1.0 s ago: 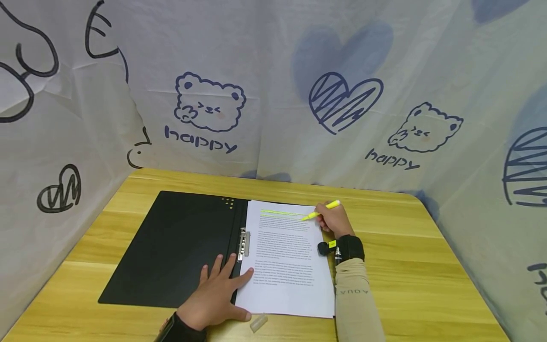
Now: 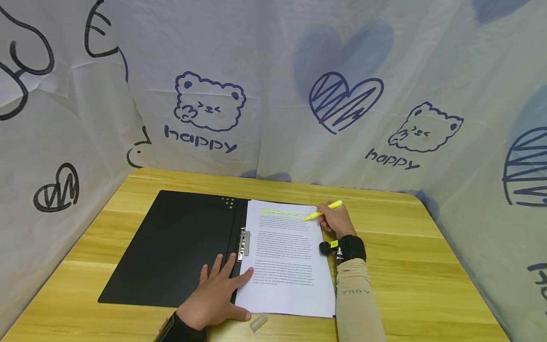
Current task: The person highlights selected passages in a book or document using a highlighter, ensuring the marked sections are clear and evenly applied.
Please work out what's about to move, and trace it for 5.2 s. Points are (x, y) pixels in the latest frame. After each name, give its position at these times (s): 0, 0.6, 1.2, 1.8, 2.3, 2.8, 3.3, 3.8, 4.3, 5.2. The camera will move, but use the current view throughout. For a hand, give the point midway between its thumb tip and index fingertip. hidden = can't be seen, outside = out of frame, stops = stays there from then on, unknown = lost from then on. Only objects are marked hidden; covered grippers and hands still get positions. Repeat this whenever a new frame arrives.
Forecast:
yellow highlighter: (324, 211) (334, 205) (302, 206) (297, 218) (283, 207) stops
right hand: (315, 208) (324, 203) (297, 204) (291, 215) (276, 205) stops

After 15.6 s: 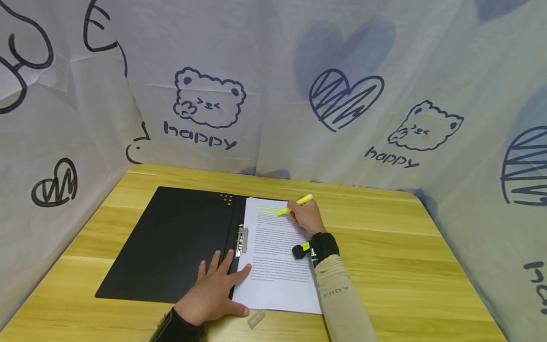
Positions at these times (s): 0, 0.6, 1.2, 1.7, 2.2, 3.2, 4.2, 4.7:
yellow highlighter: (295, 205) (296, 205) (297, 206) (299, 206) (300, 205) (302, 205) stops
right hand: (287, 207) (289, 207) (291, 206) (292, 207) (293, 206) (295, 206) stops

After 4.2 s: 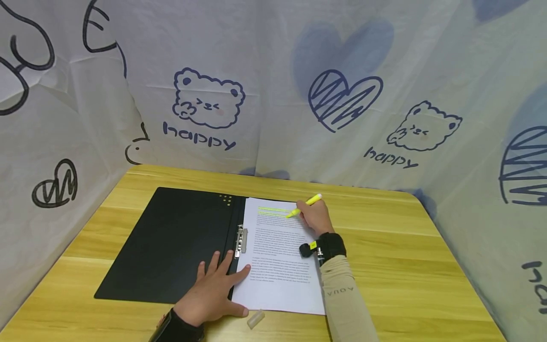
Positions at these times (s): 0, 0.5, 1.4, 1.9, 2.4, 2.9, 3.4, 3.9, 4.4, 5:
yellow highlighter: (304, 206) (305, 206) (309, 206) (310, 206) (312, 207) (314, 207) (316, 207) (319, 207) (315, 204) (283, 204)
right hand: (297, 206) (298, 206) (302, 206) (303, 207) (305, 207) (307, 206) (309, 206) (311, 207) (307, 202) (276, 202)

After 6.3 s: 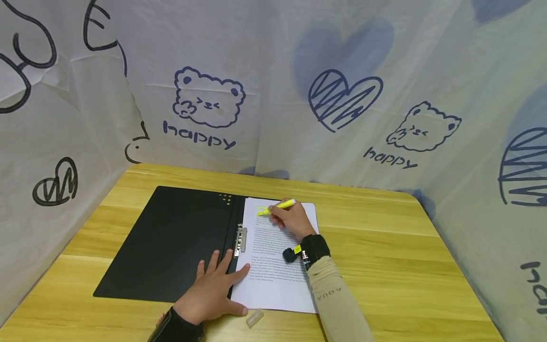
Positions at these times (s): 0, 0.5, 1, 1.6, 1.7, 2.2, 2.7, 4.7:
yellow highlighter: (276, 208) (277, 208) (278, 207) (279, 208) (279, 208) (281, 208) (283, 207) (288, 207)
right hand: (270, 207) (271, 207) (272, 207) (273, 207) (274, 207) (275, 206) (277, 206) (282, 206)

